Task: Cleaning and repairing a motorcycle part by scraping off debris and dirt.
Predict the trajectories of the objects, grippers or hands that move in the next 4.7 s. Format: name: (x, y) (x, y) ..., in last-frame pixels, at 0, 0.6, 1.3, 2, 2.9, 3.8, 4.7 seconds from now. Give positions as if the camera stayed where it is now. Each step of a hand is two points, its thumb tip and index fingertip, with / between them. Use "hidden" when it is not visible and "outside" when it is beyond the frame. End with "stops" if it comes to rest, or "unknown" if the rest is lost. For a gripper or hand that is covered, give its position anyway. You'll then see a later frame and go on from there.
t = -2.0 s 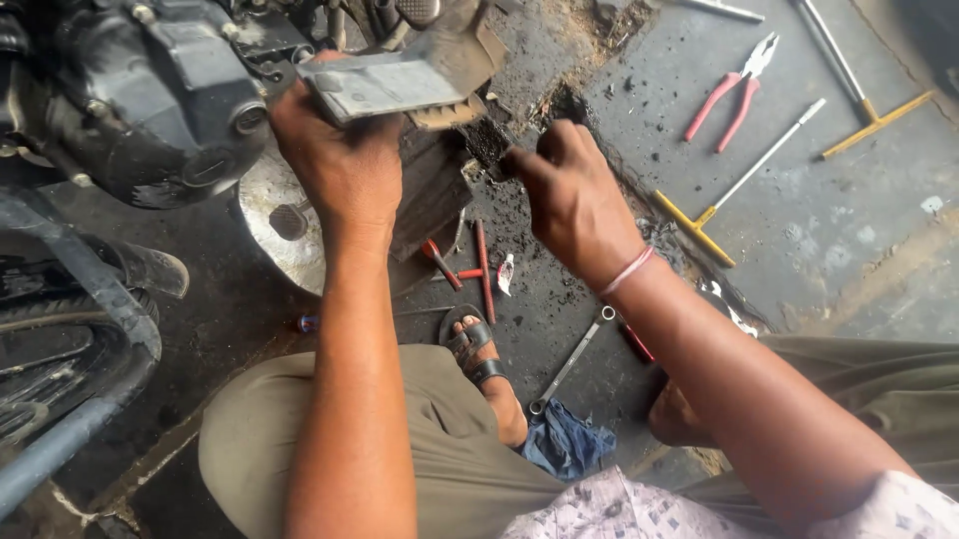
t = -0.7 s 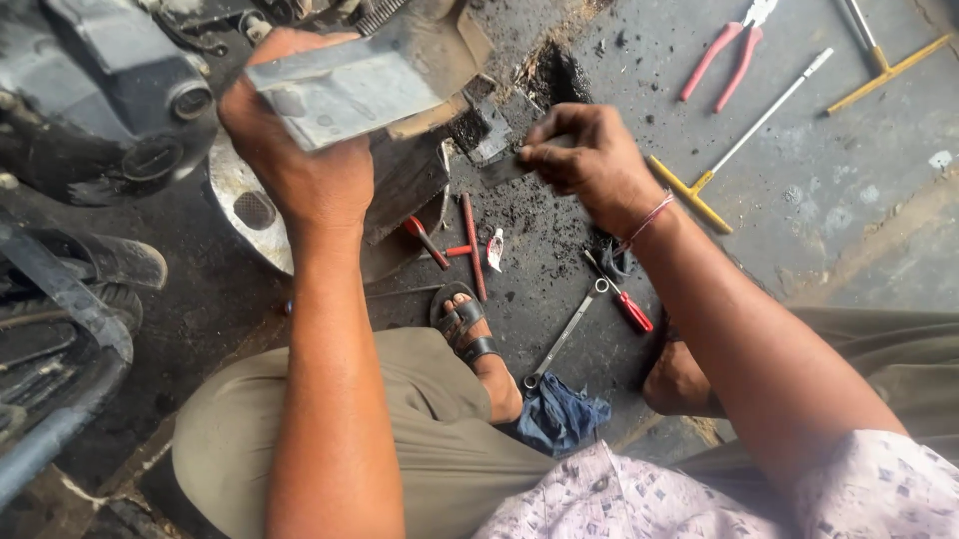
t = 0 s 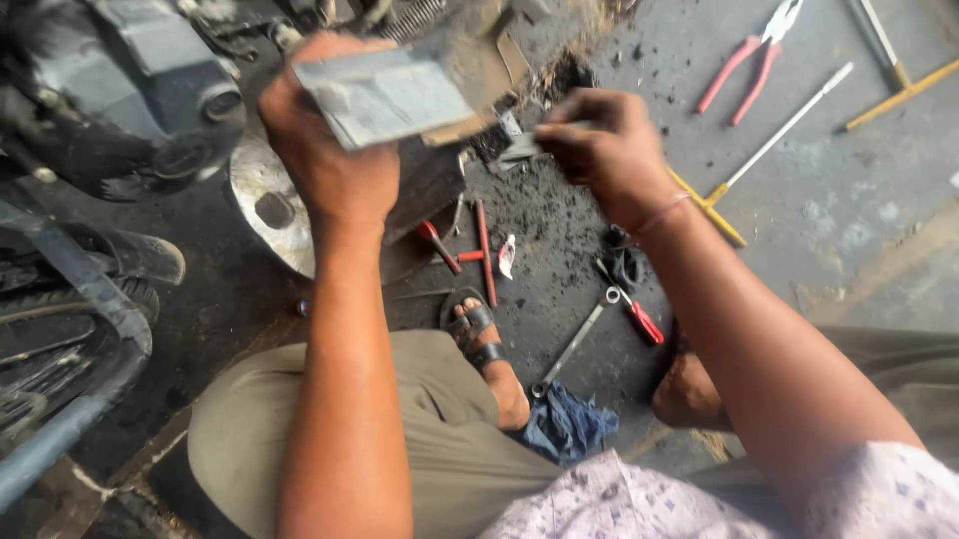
grimy metal sprocket cover: (427, 120) (394, 117) (394, 106) (390, 116) (402, 127) (406, 130) (411, 117)
flat metal scraper blade: (521, 147) (558, 118) (523, 154) (538, 157) (529, 210) (506, 205) (491, 188)
left hand: (377, 51)/(355, 38) (340, 80)/(270, 42) (352, 85)/(244, 37) (354, 69)/(260, 34) (386, 59)/(314, 4) (402, 56)/outside (408, 54)/outside
right hand: (535, 117)/(544, 121) (594, 135)/(586, 119) (556, 196)/(551, 182) (570, 173)/(558, 154) (550, 230)/(554, 212) (535, 223)/(517, 186) (527, 219)/(506, 183)

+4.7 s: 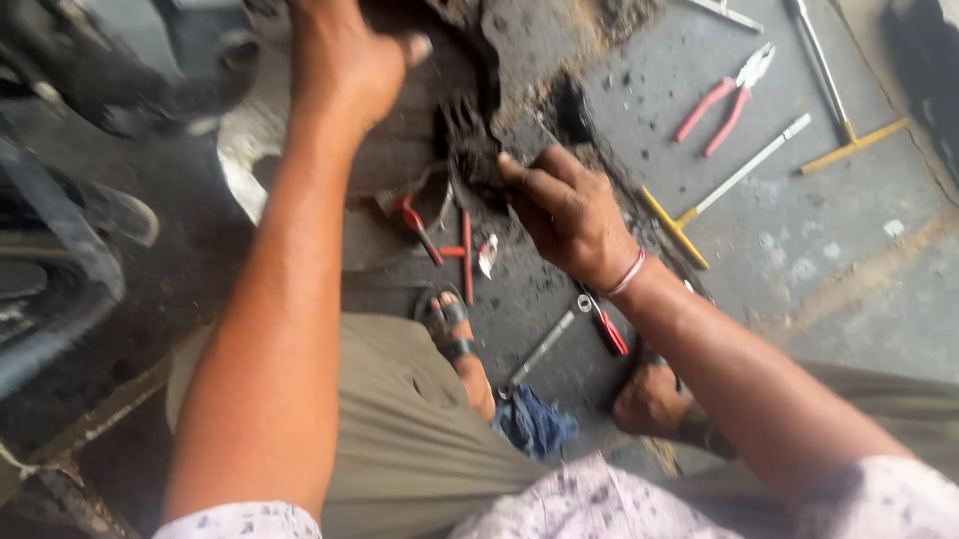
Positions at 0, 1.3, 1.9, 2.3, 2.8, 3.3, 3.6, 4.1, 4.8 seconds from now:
grimy metal sprocket cover: (420, 105) (433, 99) (435, 103) (434, 106) (438, 107) (442, 109) (437, 105) (447, 104) (562, 99)
flat metal scraper blade: (491, 172) (511, 165) (518, 154) (512, 169) (515, 158) (512, 195) (526, 176) (519, 190) (705, 198)
left hand: (425, 45)/outside (431, 42)/outside (423, 44)/outside (427, 43)/outside (430, 49)/(380, 5) (434, 45)/(383, 3) (441, 43)/(388, 15) (432, 48)/outside (680, 108)/(651, 124)
right hand: (522, 206)/(507, 168) (535, 208)/(529, 162) (538, 200)/(531, 178) (532, 202)/(547, 215) (541, 193)/(555, 207) (538, 209)/(538, 207) (544, 194)/(557, 206) (530, 198)/(545, 211) (718, 219)/(730, 236)

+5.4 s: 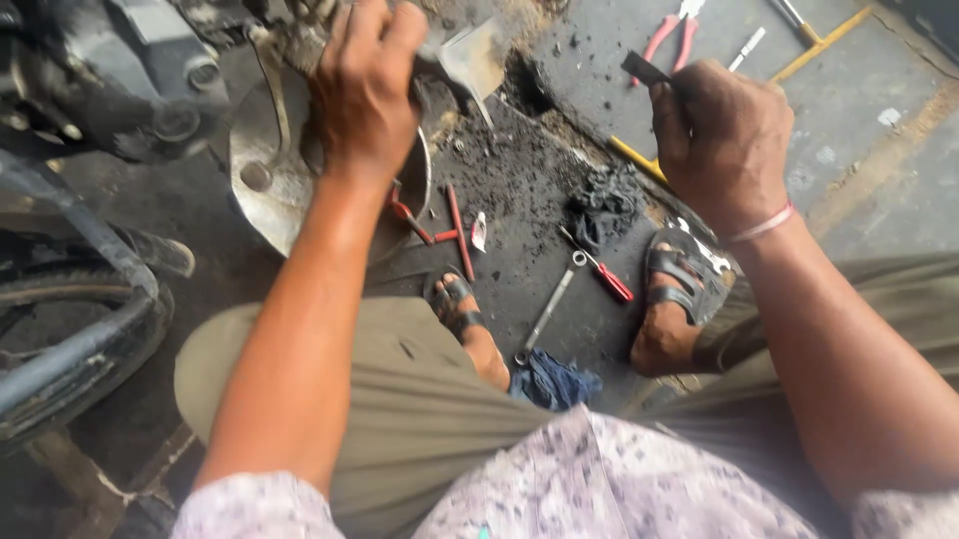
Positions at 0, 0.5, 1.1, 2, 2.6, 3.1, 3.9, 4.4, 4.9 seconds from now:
grimy metal sprocket cover: (432, 75) (381, 96) (328, 117) (378, 143) (367, 139) (370, 142) (378, 132) (366, 126) (384, 132)
flat metal scraper blade: (646, 70) (611, 97) (542, 148) (559, 95) (377, 97) (326, 117) (331, 123) (325, 110) (381, 150)
right hand: (669, 89)/(676, 115) (630, 109)/(648, 127) (566, 166)/(562, 143) (596, 98)/(600, 75) (415, 80)/(401, 62) (356, 93)/(346, 89) (345, 112)/(334, 105) (354, 104)/(337, 96) (408, 127)/(394, 121)

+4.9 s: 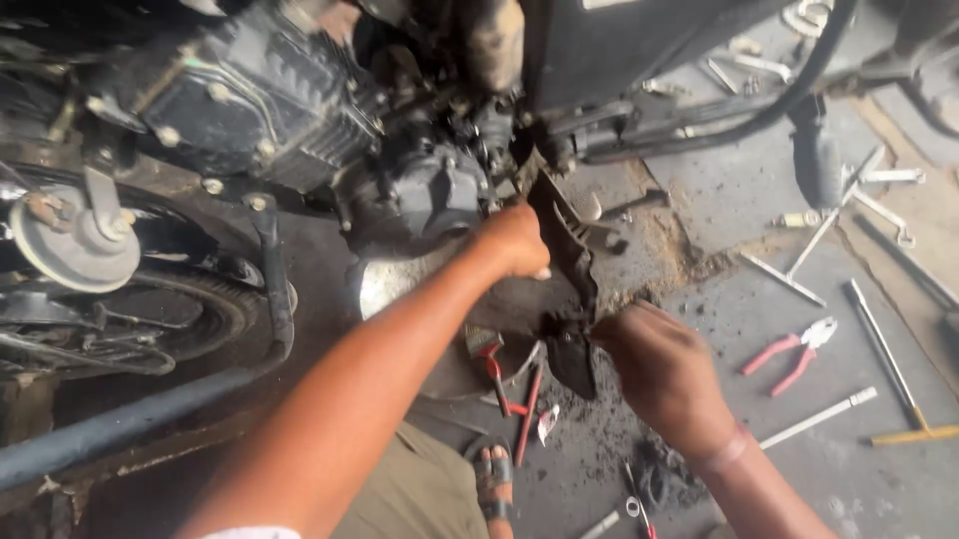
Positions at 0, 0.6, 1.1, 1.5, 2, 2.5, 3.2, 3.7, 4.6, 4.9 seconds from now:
grimy metal sprocket cover: (542, 292) (544, 288) (546, 290) (611, 234) (582, 245) (412, 132) (520, 257) (516, 265) (529, 268) (525, 265)
flat metal scraper blade: (580, 332) (612, 326) (606, 331) (729, 321) (710, 334) (691, 516) stops
red-handled screwdriver: (644, 514) (644, 514) (644, 514) (644, 514) (644, 514) (644, 514) (619, 447) (583, 355) (570, 321) (558, 322)
left hand: (542, 263)/(521, 226) (518, 257)/(499, 201) (530, 260)/(501, 195) (590, 198)/(587, 148) (591, 182)/(562, 138) (548, 174)/(515, 139) (503, 214)/(499, 179) (519, 221)/(510, 186) (546, 235)/(536, 213) (544, 230)/(533, 223)
right hand: (610, 328)/(606, 321) (647, 311)/(650, 304) (645, 316)/(649, 305) (742, 344)/(745, 341) (716, 347)/(718, 344) (657, 326)/(669, 317) (700, 454)/(709, 456) (593, 388)/(590, 341) (594, 357)/(580, 321) (578, 358)/(566, 327)

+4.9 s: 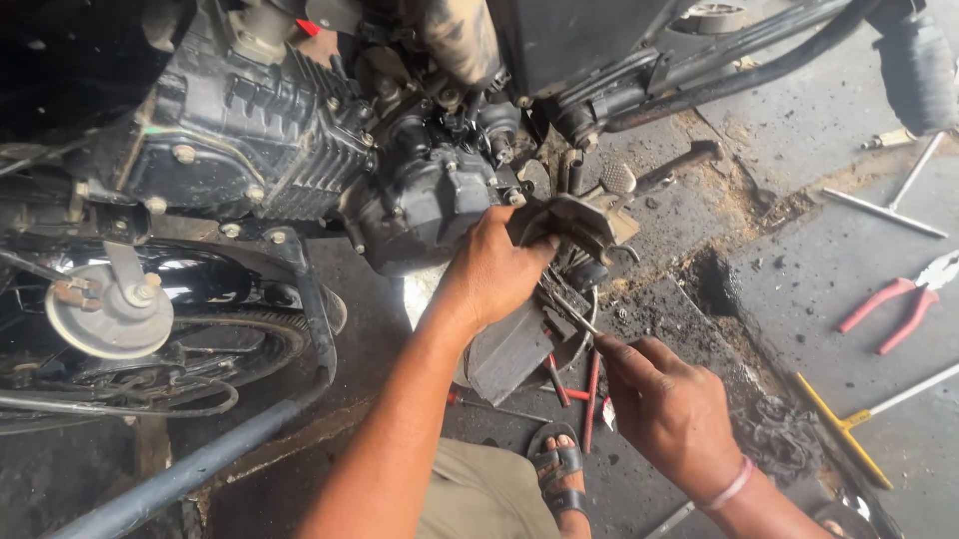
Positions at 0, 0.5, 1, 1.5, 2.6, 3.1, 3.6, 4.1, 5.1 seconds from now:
grimy metal sprocket cover: (542, 277) (548, 275) (552, 264) (582, 275) (568, 278) (571, 282) (585, 282) (585, 284) (557, 268)
red-handled screwdriver: (590, 329) (582, 334) (574, 322) (702, 345) (632, 331) (637, 326) (674, 374) (660, 341) (638, 323)
left hand: (557, 237)/(546, 228) (562, 239)/(528, 211) (565, 238)/(537, 219) (578, 229)/(574, 203) (578, 234)/(568, 217) (580, 245)/(553, 214) (599, 234)/(600, 218) (596, 227)/(594, 213) (571, 221)/(546, 196)
right hand: (615, 369)/(598, 337) (591, 365)/(588, 339) (587, 359)/(582, 338) (720, 383)/(712, 353) (647, 372)/(635, 338) (650, 376)/(645, 338) (695, 416)/(688, 369) (683, 374)/(668, 334) (665, 369)/(647, 335)

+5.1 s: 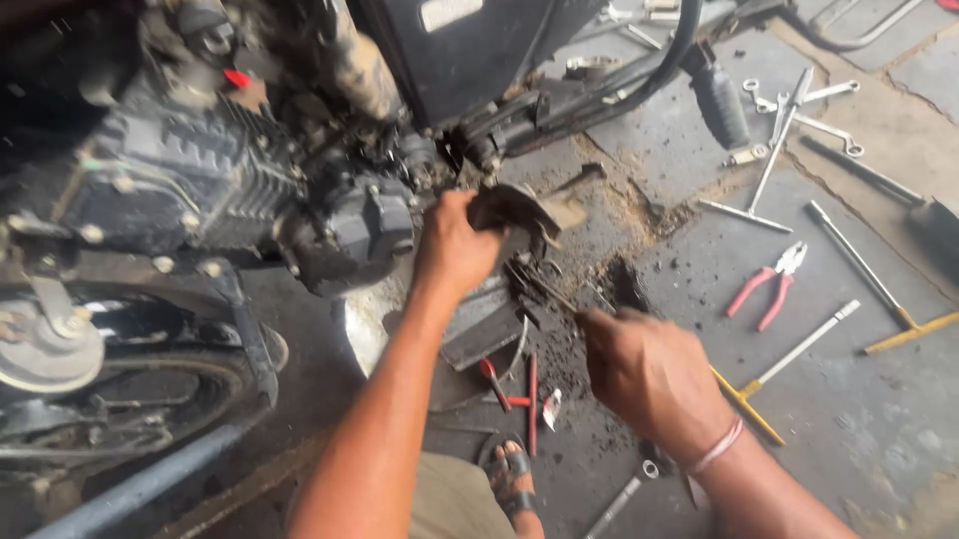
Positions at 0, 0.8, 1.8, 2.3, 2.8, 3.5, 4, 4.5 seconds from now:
grimy metal sprocket cover: (498, 269) (508, 266) (504, 267) (508, 261) (508, 262) (671, 161) (678, 157) hidden
red-handled screwdriver: (571, 310) (567, 287) (561, 300) (564, 295) (564, 289) (718, 334) (720, 336) (705, 331)
left hand: (505, 227)/(483, 209) (516, 222)/(507, 212) (510, 225)/(479, 210) (516, 218)/(492, 201) (516, 219)/(484, 201) (783, 191)/(781, 171) (787, 153)/(802, 129) unknown
right hand: (593, 342)/(575, 315) (598, 324)/(588, 314) (590, 339)/(568, 304) (593, 342)/(576, 306) (583, 337)/(569, 303) (715, 347)/(723, 333) (715, 342)/(720, 328) (705, 338)/(708, 321)

